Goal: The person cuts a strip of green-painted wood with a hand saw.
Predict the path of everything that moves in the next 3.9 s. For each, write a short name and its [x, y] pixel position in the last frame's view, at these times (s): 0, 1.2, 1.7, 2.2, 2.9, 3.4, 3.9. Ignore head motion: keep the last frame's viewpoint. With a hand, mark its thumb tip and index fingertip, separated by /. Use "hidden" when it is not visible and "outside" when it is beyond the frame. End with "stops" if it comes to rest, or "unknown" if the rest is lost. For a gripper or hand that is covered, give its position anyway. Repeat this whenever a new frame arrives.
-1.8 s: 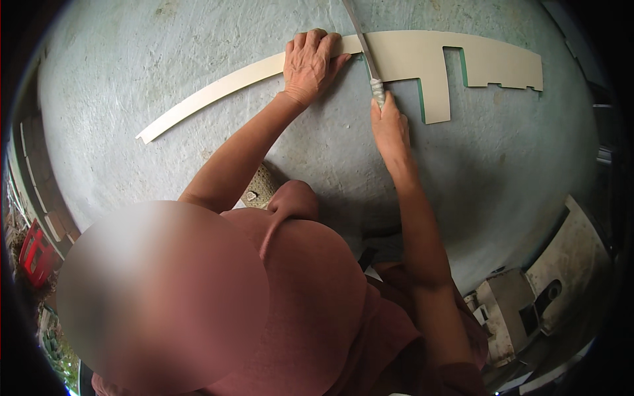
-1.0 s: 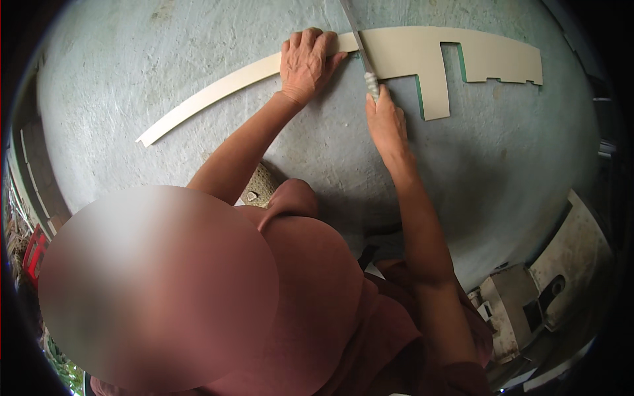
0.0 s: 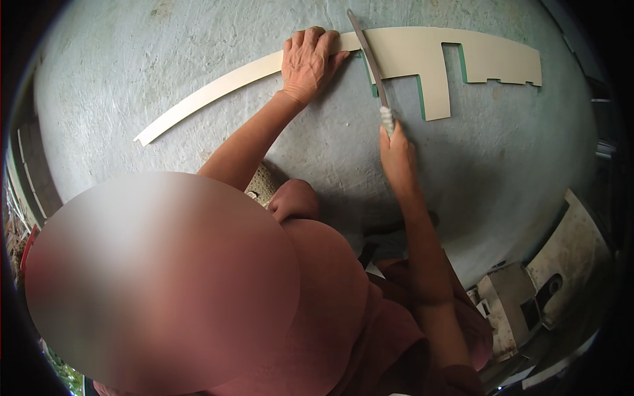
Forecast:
hand saw with white wrapped handle: [381, 91] [372, 79] [370, 62] [377, 94] [381, 95] [372, 74] [371, 68]
left hand: [347, 55]/[339, 34] [330, 44]/[324, 34] stops
right hand: [383, 125]/[389, 125] [371, 116]/[378, 114] [375, 106]/[382, 104] [379, 124]/[385, 122] [382, 125]/[389, 124] [374, 111]/[382, 107] [374, 110]/[381, 104]

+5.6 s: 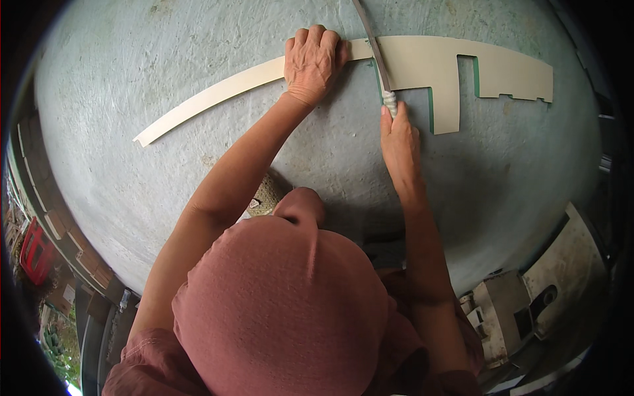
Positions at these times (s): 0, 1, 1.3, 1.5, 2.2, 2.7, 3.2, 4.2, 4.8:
hand saw with white wrapped handle: [384, 76] [387, 108] [382, 96] [380, 87] [380, 104] [380, 73] [381, 92] [381, 95] [382, 106]
right hand: [384, 110]/[391, 112] [385, 132]/[391, 133] [382, 132]/[389, 132] [380, 118]/[387, 118] [380, 135]/[387, 134] [381, 112]/[387, 113] [379, 128]/[385, 128] [382, 126]/[386, 129] [379, 133]/[385, 132]

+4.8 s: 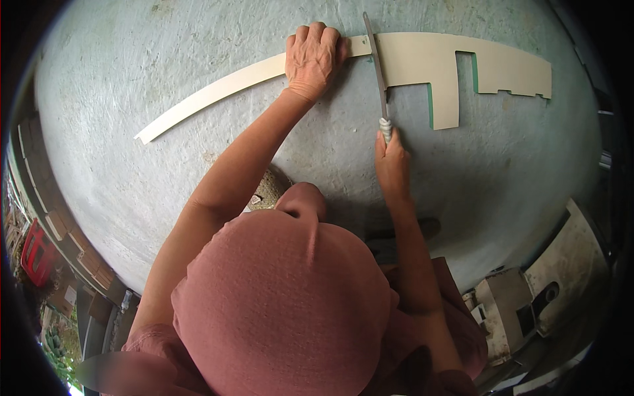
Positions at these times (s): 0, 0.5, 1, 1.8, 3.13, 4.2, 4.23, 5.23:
hand saw with white wrapped handle: [382, 101] [380, 88] [380, 82] [381, 89] [383, 79] [381, 77] [381, 71] [386, 98]
right hand: [380, 128]/[386, 127] [377, 118]/[383, 118] [379, 116]/[385, 116] [379, 123]/[385, 123] [383, 115]/[388, 115] [380, 115]/[386, 118] [379, 108]/[385, 111] [385, 128]/[390, 130]

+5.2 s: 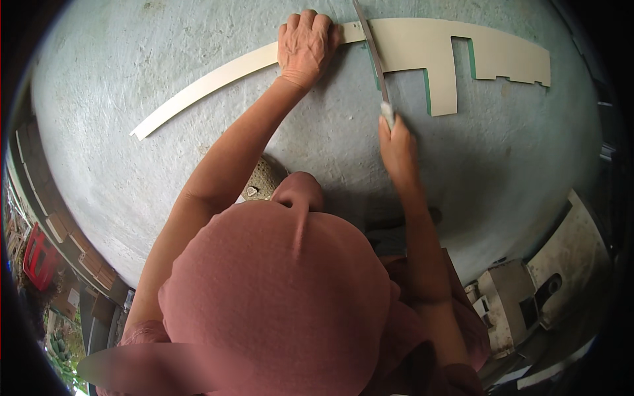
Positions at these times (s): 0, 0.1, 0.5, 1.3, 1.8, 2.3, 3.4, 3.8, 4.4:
hand saw with white wrapped handle: [382, 86] [377, 59] [380, 59] [377, 84] [375, 90] [376, 66] [470, 60] [439, 80] [382, 59]
left hand: [335, 30]/[326, 25] [335, 32]/[328, 26] [342, 33]/[335, 28] [337, 33]/[328, 27] [331, 30]/[323, 26] [340, 33]/[330, 29] [351, 46]/[352, 20] [270, 57]/[281, 42] [318, 57]/[311, 33]
right hand: [382, 117]/[387, 119] [377, 89]/[382, 95] [379, 91]/[384, 93] [374, 118]/[380, 119] [373, 120]/[378, 119] [374, 104]/[380, 105] [491, 102]/[497, 105] [452, 119]/[454, 113] [388, 95]/[393, 80]

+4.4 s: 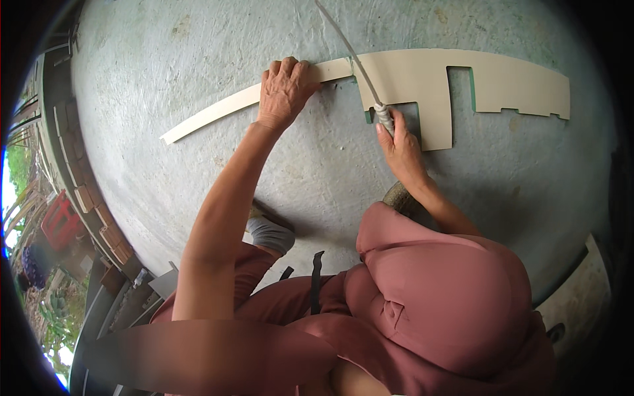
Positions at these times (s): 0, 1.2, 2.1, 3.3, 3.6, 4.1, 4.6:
hand saw with white wrapped handle: [373, 91] [434, 120] [439, 108] [436, 103] [435, 101] [437, 110] [435, 104]
long notched cream wood strip with green edges: [342, 68] [416, 83] stops
left hand: [315, 88]/[308, 66] [396, 97]/[384, 77] [402, 85]/[389, 75] stops
right hand: [376, 127]/[385, 112] [427, 149]/[436, 149] [432, 137]/[440, 138] [432, 132]/[440, 133] [431, 130]/[440, 132] [432, 139]/[441, 139] [432, 137]/[440, 136]

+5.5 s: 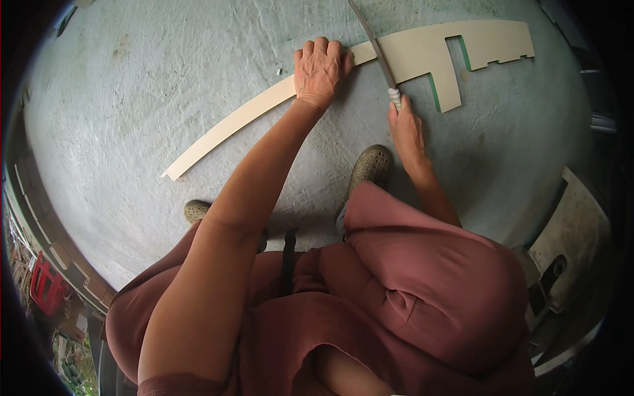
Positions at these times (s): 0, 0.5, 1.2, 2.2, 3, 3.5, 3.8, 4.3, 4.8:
hand saw with white wrapped handle: [388, 75] [388, 84] [391, 76] [388, 75] [390, 75] [387, 74] [395, 92] [390, 78] [388, 72]
right hand: [391, 110]/[399, 106] [390, 117]/[399, 112] [393, 106]/[400, 102] [391, 109]/[400, 101] [390, 109]/[398, 100] [390, 108]/[399, 102] [396, 122]/[405, 116] [393, 108]/[401, 101] [391, 107]/[399, 99]

